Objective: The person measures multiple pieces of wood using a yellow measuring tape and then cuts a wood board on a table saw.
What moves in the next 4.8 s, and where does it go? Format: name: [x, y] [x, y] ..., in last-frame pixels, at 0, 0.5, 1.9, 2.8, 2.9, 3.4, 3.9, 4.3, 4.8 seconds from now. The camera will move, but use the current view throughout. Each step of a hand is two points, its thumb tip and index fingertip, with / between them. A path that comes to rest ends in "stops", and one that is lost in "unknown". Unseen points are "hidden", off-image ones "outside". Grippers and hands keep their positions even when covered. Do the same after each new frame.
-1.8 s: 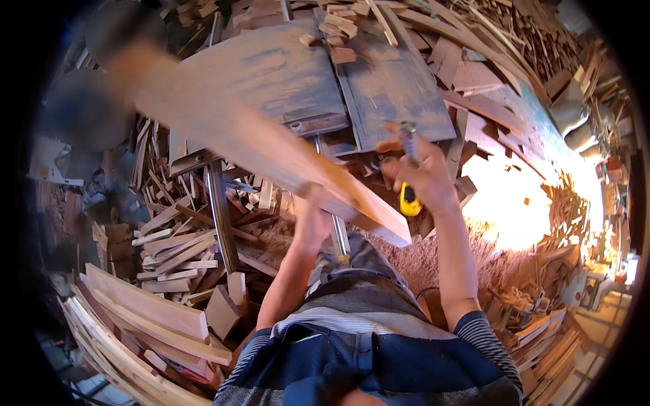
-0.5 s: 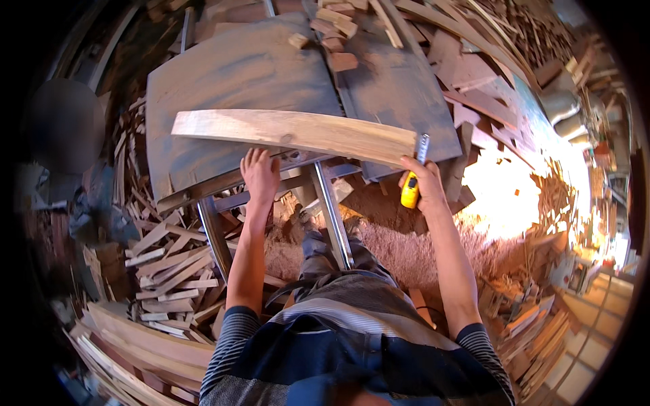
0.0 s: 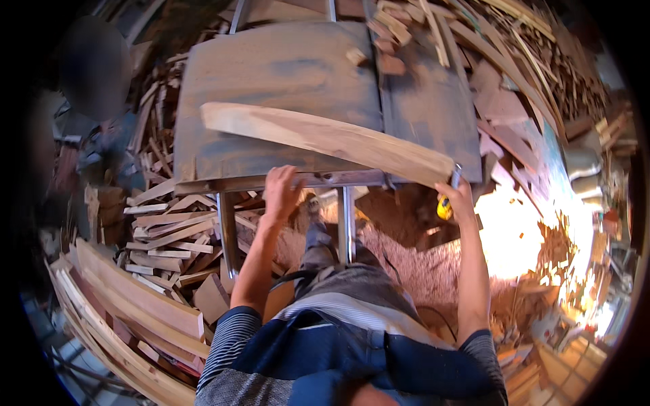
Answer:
thick light wooden board: [330, 138] [322, 191] [317, 236] stops
yellow measuring tape: [445, 207] [429, 227] [391, 276] [434, 247] [432, 245] [410, 248] [412, 246] [411, 247] [396, 292]
dusty sliding saw table: [279, 99] [288, 133] [284, 155] stops
left hand: [302, 178]/[294, 167] [294, 205]/[297, 175] [370, 264]/[380, 254] [196, 235]/[198, 237] [200, 234]/[200, 233] [199, 230]/[196, 226] [201, 231]/[201, 234] [200, 232]/[202, 236] [198, 234]/[197, 240]
right hand: [438, 184]/[439, 177] [433, 208]/[437, 192] [359, 263]/[365, 225] [424, 230]/[427, 228] [423, 227]/[427, 227] [407, 228]/[410, 230] [409, 227]/[411, 228] [408, 227]/[411, 229] [396, 271]/[401, 275]

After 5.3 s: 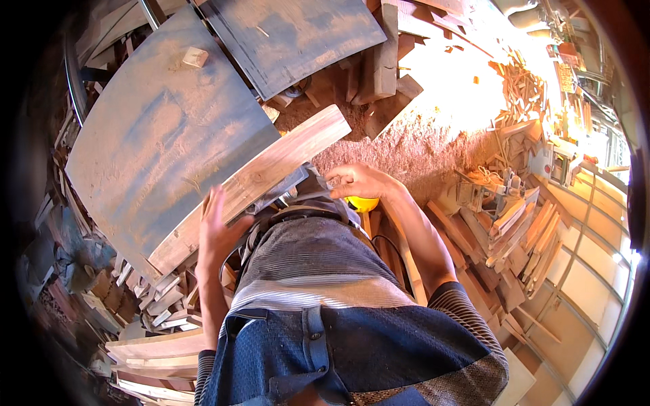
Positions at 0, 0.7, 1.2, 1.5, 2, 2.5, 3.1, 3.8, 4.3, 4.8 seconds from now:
thick light wooden board: [252, 183] [241, 194] [237, 190] [236, 186] [216, 156] [195, 128] stops
yellow measuring tape: [362, 202] [341, 171] [335, 157] [333, 153] [343, 150] [287, 205] [285, 188] [317, 70] [311, 70] [347, 165]
dusty sliding saw table: [173, 137] [173, 137] [173, 137] [173, 137] [152, 115] [142, 97] stops
left hand: [238, 216]/[218, 198] [237, 217]/[214, 198] [231, 216]/[216, 195] [229, 211]/[216, 191] [207, 183]/[192, 163] [261, 197]/[267, 183] [258, 186]/[260, 171] [111, 215]/[111, 218] [110, 221]/[107, 226] [180, 157]/[150, 141]
right hand: [333, 194]/[330, 177] [330, 149]/[335, 145] [319, 131]/[322, 140] [321, 126]/[321, 134] [332, 126]/[331, 125] [250, 205]/[248, 162] [245, 193]/[239, 152] [297, 52]/[306, 51] [289, 54]/[297, 51] [319, 160]/[317, 157]

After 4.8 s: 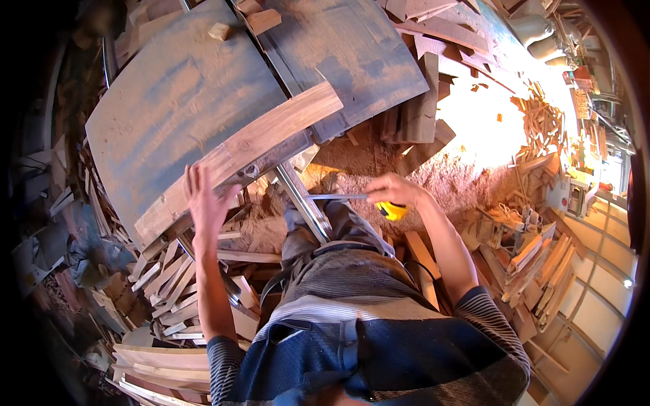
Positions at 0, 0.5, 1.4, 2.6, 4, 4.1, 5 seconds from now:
thick light wooden board: [239, 151] [228, 134] [219, 118] [222, 118] [184, 91] [191, 100] [213, 166]
yellow measuring tape: [391, 209] [379, 243] [349, 89] [342, 74] [362, 58] [385, 82] [364, 188]
short wooden offcut block: hidden hidden hidden hidden [322, 37] [347, 48] [318, 178]
dusty sliding saw table: [185, 112] [178, 98] [174, 82] [174, 85] [159, 58] [168, 58] [181, 105]
left hand: [232, 186]/[201, 165] [238, 148]/[214, 126] [226, 128]/[207, 106] [223, 131]/[208, 108] [205, 87]/[192, 68] [207, 96]/[194, 77] [296, 187]/[284, 165]
right hand: [367, 203]/[364, 200] [362, 230]/[363, 233] [323, 86]/[324, 45] [321, 77]/[307, 46] [337, 51]/[341, 28] [365, 69]/[367, 48] [351, 198]/[350, 145]

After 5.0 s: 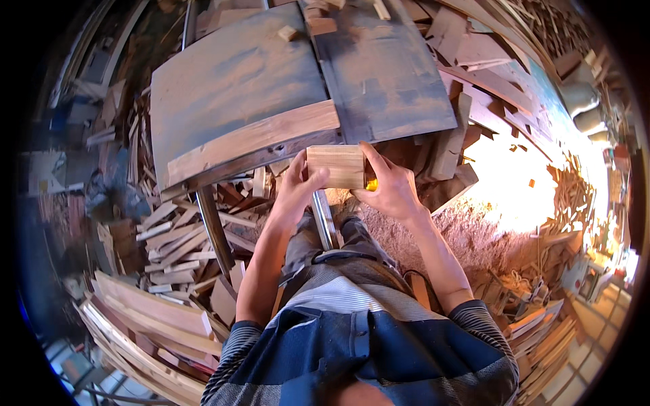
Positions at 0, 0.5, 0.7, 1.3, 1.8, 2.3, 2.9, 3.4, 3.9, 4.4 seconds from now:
thick light wooden board: [254, 136] [254, 136] [254, 136] [254, 136] [254, 146] [252, 145] [259, 140] [237, 133] [200, 171] [191, 217]
yellow measuring tape: [372, 185] [356, 247] [347, 243] [363, 262] [373, 272] hidden hidden hidden hidden hidden
short wooden offcut block: [335, 166] [231, 159] [228, 156] [116, 104] hidden hidden hidden hidden hidden hidden
left hand: [314, 167]/[312, 152] [230, 163]/[240, 150] [227, 165]/[238, 156] [119, 114]/[132, 105] [255, 167]/[247, 137] [248, 163]/[234, 135] [245, 157]/[234, 138] [226, 151]/[209, 137] [180, 180]/[196, 180] [160, 219]/[178, 207]
right hand: [359, 191]/[367, 144] [340, 225]/[349, 201] [334, 225]/[342, 200] [361, 238]/[369, 227] [375, 254]/[381, 251] [377, 268]/[382, 270] [377, 271]/[382, 271] [378, 264]/[382, 263] [380, 256]/[385, 257] [379, 235]/[383, 232]

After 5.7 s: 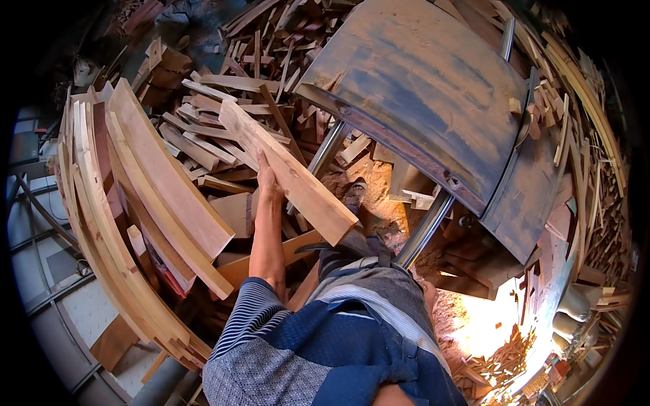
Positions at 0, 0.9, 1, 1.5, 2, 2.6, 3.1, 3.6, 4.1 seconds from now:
thick light wooden board: [287, 173] [210, 136] [210, 136] hidden hidden hidden hidden hidden hidden
yellow measuring tape: hidden [406, 296] [401, 303] [360, 322] [382, 347] [429, 375] [422, 395] [438, 390] [459, 386]
left hand: [258, 150]/[276, 148] [195, 129]/[193, 141] [234, 115]/[217, 122] [423, 260]/[424, 255] [434, 325]/[435, 319] [441, 370]/[438, 369] [508, 335]/[507, 333] [460, 322]/[461, 321] [505, 326]/[505, 324]
right hand: [417, 282]/[418, 282] [411, 279]/[412, 278] [411, 287]/[413, 289] [375, 320]/[370, 320] [396, 346]/[395, 340] [447, 369]/[445, 358] [426, 385]/[423, 383] [443, 389]/[443, 387] [462, 387]/[462, 384]

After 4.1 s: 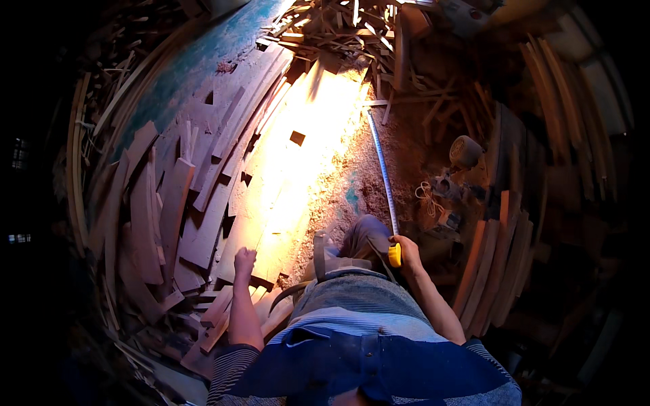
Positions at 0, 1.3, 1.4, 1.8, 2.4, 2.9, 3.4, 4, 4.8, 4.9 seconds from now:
yellow measuring tape: [395, 255] [383, 143] [370, 142] [347, 114] [377, 126] [371, 133] [369, 133] [364, 132] stops
long dusty wooden plank: [232, 144] [232, 144] [232, 144] [232, 144] [232, 144] [232, 144] [232, 144] [257, 110] [260, 112] [263, 118]
left hand: [256, 251]/[253, 257] [258, 183]/[248, 185] [249, 177]/[238, 175] [236, 147]/[224, 141] [241, 140]/[228, 132] [243, 139]/[229, 128] [251, 121]/[239, 113] [254, 114]/[239, 107] [257, 126]/[248, 118] [259, 136]/[250, 128]
right hand: [397, 237]/[392, 240] [378, 129]/[377, 134] [368, 129]/[365, 134] [348, 101]/[345, 105] [382, 111]/[377, 114] [376, 118]/[373, 121] [375, 119]/[370, 121] [371, 119]/[367, 122] stops

